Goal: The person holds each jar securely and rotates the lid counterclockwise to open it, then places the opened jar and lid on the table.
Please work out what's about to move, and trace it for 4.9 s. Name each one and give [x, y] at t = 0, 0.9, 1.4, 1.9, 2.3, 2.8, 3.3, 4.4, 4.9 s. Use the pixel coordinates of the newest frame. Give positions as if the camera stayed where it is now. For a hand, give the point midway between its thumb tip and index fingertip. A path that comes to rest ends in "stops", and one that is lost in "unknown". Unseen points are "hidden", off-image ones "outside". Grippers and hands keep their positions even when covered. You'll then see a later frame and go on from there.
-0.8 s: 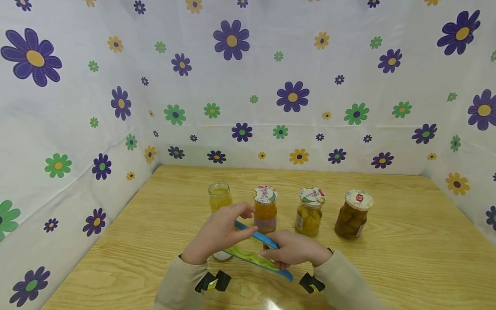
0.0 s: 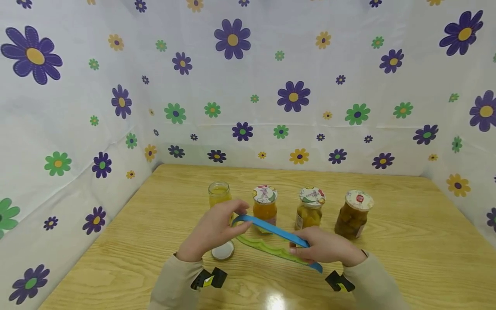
blue and green jar opener: [273, 239] [293, 210] [308, 186] [316, 182] [315, 183] [322, 170] [343, 162] [337, 164] [327, 170]
right hand: [282, 247] [301, 223] [309, 204] [316, 201] [317, 202] [322, 194] [328, 193] [327, 192] [322, 194]

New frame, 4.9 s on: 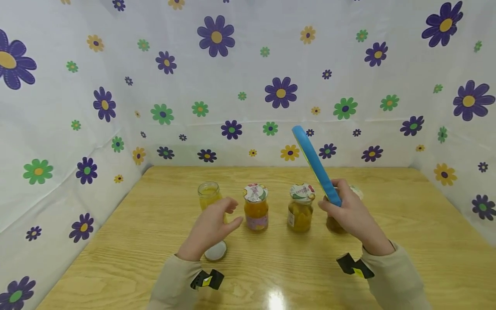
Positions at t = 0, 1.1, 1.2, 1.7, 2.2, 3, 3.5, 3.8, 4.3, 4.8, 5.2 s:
blue and green jar opener: [315, 165] [314, 167] [312, 167] [309, 169] [308, 170] stops
left hand: [234, 210] [240, 204] [242, 204] [247, 203] [250, 199] stops
right hand: [311, 190] [309, 193] [308, 193] [306, 194] stops

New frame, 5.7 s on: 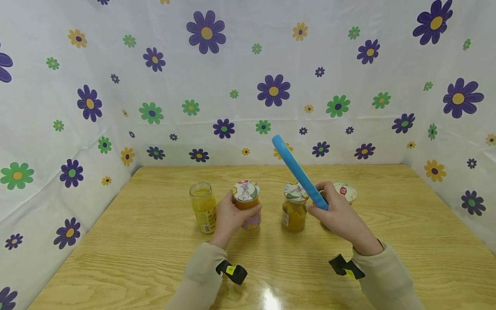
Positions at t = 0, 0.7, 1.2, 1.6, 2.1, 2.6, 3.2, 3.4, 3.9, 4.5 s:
blue and green jar opener: [299, 172] [295, 178] [284, 192] [280, 198] [279, 203] [278, 205] [277, 205] [278, 205] [280, 207] [282, 209]
orange fruit jar with purple label: [248, 209] [249, 210] [250, 213] [252, 215] [254, 220] [254, 221] [254, 221] [255, 222] [257, 224] [260, 229]
white jar lid with pink and green print: [246, 190] [247, 189] [248, 192] [252, 193] [255, 195] [255, 196] [254, 196] [255, 198] [257, 200] [260, 203]
left hand: [246, 194] [248, 192] [249, 195] [252, 197] [256, 198] [257, 199] [257, 198] [258, 200] [260, 202] [264, 206]
right hand: [298, 197] [299, 199] [297, 203] [296, 207] [295, 209] [295, 212] [296, 215] [298, 216] [302, 216] [310, 216]

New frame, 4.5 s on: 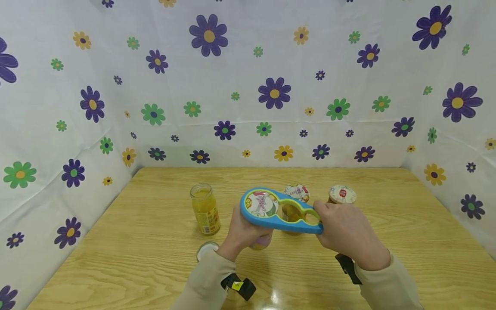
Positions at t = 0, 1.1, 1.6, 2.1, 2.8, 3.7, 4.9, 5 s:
blue and green jar opener: [282, 211] [289, 216] [290, 218] [291, 220] [293, 223] [294, 225] [297, 230] [297, 230]
orange fruit jar with purple label: [260, 230] [264, 240] [265, 243] [266, 245] [266, 247] [267, 252] [270, 258] [270, 258]
white jar lid with pink and green print: [260, 204] [266, 212] [267, 214] [268, 215] [270, 219] [271, 222] [274, 228] [274, 229]
left hand: [264, 208] [268, 215] [269, 217] [269, 219] [269, 223] [270, 226] [272, 231] [272, 231]

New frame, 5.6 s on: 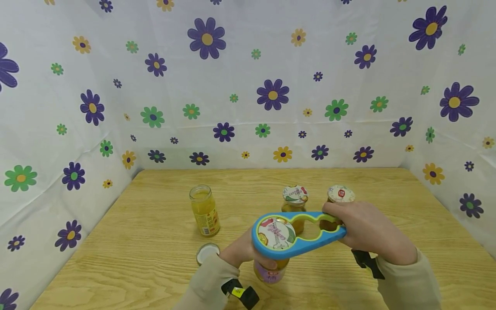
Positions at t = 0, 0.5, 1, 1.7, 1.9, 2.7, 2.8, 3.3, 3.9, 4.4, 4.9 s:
blue and green jar opener: [298, 233] [299, 234] [299, 235] [299, 236] [299, 236] [301, 230] [301, 229] [304, 216] [306, 210] [305, 211] [303, 213]
orange fruit jar with purple label: [270, 263] [271, 265] [271, 266] [272, 268] [271, 268] [273, 260] [273, 258] [269, 242] [259, 222] [253, 220] [252, 219]
white jar lid with pink and green print: [276, 233] [276, 235] [277, 236] [276, 238] [276, 238] [279, 229] [278, 228] [281, 212] [283, 203] [282, 204] [280, 206]
left hand: [272, 235] [273, 237] [273, 238] [273, 240] [273, 241] [275, 236] [275, 234] [272, 223] [258, 210] [252, 208] [253, 207]
right hand: [316, 224] [316, 224] [316, 224] [315, 225] [315, 225] [316, 223] [316, 222] [320, 216] [323, 213] [322, 214] [318, 215]

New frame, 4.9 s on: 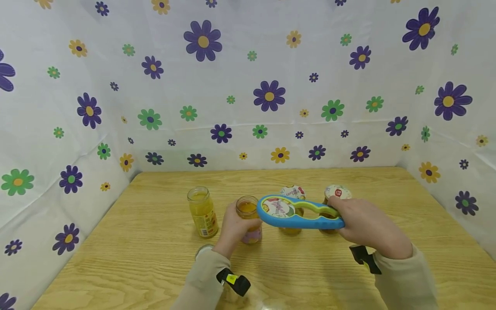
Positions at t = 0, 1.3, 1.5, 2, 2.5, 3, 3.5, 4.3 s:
blue and green jar opener: [300, 213] [287, 232] [285, 235] [280, 242] [275, 246] [273, 248] [272, 248] [277, 246]
orange fruit jar with purple label: [250, 220] [249, 208] stops
white jar lid with pink and green print: [277, 207] [265, 227] [264, 231] [259, 239] [254, 246] [252, 250] [252, 247] [252, 242]
left hand: [251, 208] [245, 200] [243, 198] [242, 200] [244, 203] stops
right hand: [315, 215] [307, 229] [306, 231] [300, 236] [295, 241] [291, 246] [286, 251] [283, 245]

